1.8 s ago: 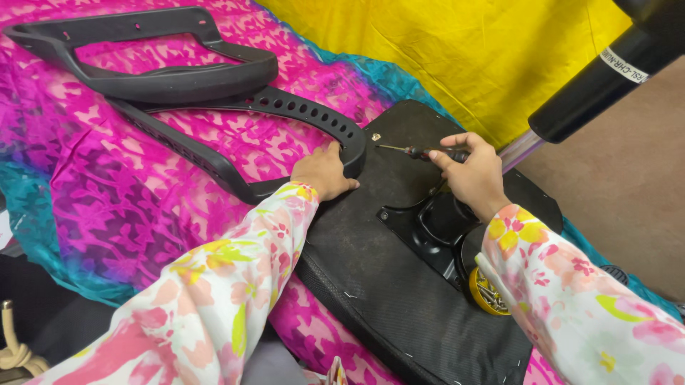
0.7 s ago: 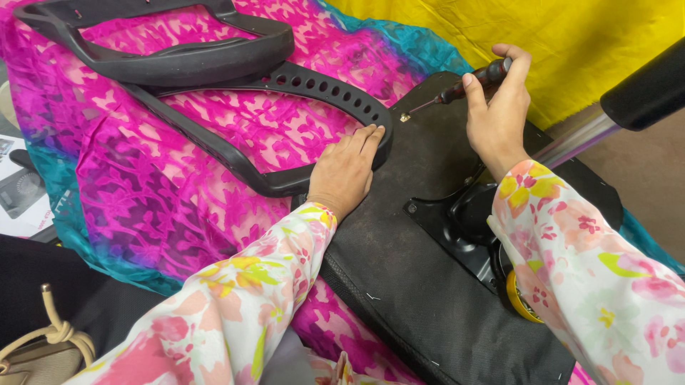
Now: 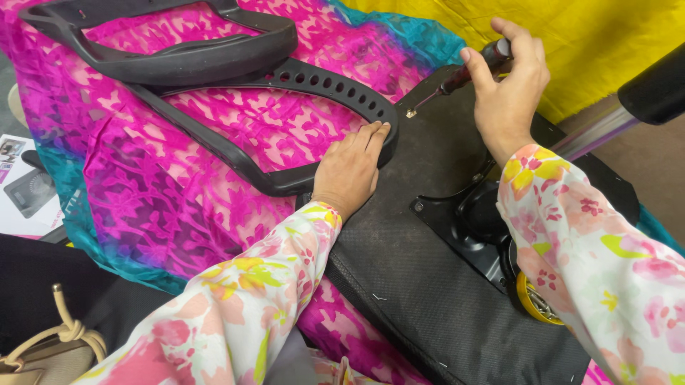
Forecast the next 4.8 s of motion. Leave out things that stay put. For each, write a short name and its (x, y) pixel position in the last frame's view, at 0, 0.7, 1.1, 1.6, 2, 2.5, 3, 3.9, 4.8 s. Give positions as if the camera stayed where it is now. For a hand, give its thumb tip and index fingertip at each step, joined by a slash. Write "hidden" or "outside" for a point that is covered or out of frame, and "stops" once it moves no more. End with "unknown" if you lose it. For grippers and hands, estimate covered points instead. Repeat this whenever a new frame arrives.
screwdriver with dark red and black handle: (458, 79) (456, 60) (454, 59) (455, 62) (451, 66) (448, 71) (440, 76) (450, 73) (440, 76)
left hand: (370, 163)/(384, 122) (371, 165)/(384, 122) (372, 164)/(384, 121) (370, 164)/(382, 122) (370, 165)/(381, 122) (369, 166)/(380, 123) (369, 168)/(380, 125) (379, 189)/(371, 135) (372, 189)/(367, 139)
right hand: (469, 57)/(492, 29) (460, 43)/(466, 13) (454, 37)/(475, 34) (450, 45)/(465, 44) (444, 40)/(466, 42) (437, 44)/(454, 39) (430, 46)/(460, 63) (449, 61)/(459, 57) (430, 59)/(449, 53)

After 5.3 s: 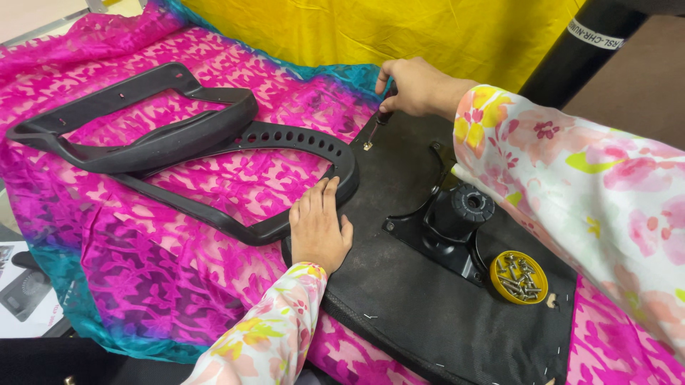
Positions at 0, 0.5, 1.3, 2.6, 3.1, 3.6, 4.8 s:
screwdriver with dark red and black handle: (384, 113) (378, 120) (375, 124) (375, 122) (380, 123) (384, 119) (388, 123)
right hand: (381, 110)/(382, 92) (374, 113)/(373, 95) (363, 113)/(371, 94) (362, 103)/(377, 85) (363, 101)/(383, 89) (374, 106)/(383, 90) (387, 109)/(400, 102)

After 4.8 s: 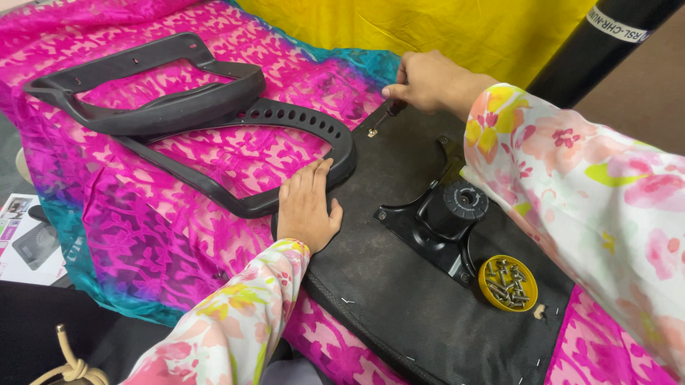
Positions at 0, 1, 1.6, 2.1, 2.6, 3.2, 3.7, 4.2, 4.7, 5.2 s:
right hand: (394, 94)/(409, 88) (389, 109)/(387, 87) (393, 100)/(398, 83) (391, 99)/(402, 88) (387, 103)/(391, 85) (377, 102)/(383, 85) (383, 103)/(382, 87) (388, 99)/(389, 79) (387, 86)/(397, 80) (370, 86)/(391, 79)

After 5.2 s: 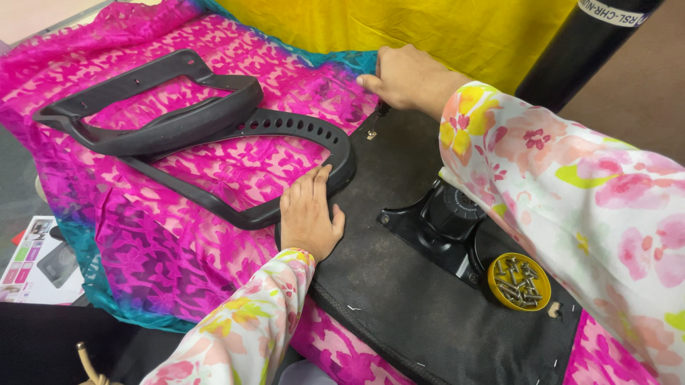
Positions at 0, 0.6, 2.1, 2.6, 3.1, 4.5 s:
screwdriver with dark red and black handle: (382, 108) (382, 106) (389, 105) (392, 106) (390, 109) (406, 118)
right hand: (366, 86)/(386, 78) (368, 86)/(386, 83) (386, 97)/(388, 81) (385, 86)/(399, 79) (385, 99)/(395, 82) (418, 129)/(417, 103)

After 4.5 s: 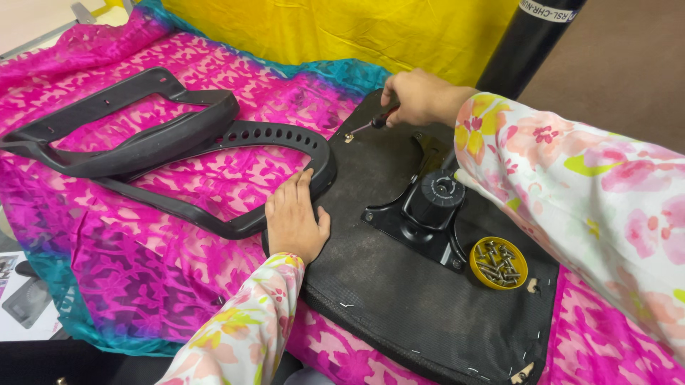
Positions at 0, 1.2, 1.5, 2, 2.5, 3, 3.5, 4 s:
screwdriver with dark red and black handle: (381, 119) (411, 135) (409, 138) (405, 141) stops
left hand: (322, 210)/(306, 169) (343, 152)/(335, 126) (343, 144)/(341, 137) (337, 139)/(344, 136) (346, 140)/(334, 132) (347, 142)/(345, 137) (347, 143)/(348, 133) (352, 141)/(339, 128)
right hand: (393, 128)/(390, 104) (411, 146)/(415, 133) (409, 148)/(414, 134) (406, 149)/(410, 138) (405, 150)/(410, 139) stops

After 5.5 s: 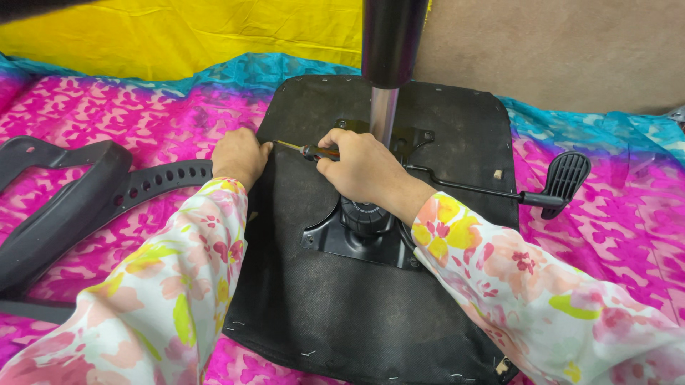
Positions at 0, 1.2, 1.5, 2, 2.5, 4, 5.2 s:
left hand: (271, 146)/(248, 144) (272, 149)/(251, 147) (263, 152)/(263, 144) (259, 154)/(262, 147) (267, 152)/(258, 141) (269, 152)/(252, 152) (269, 151)/(262, 151)

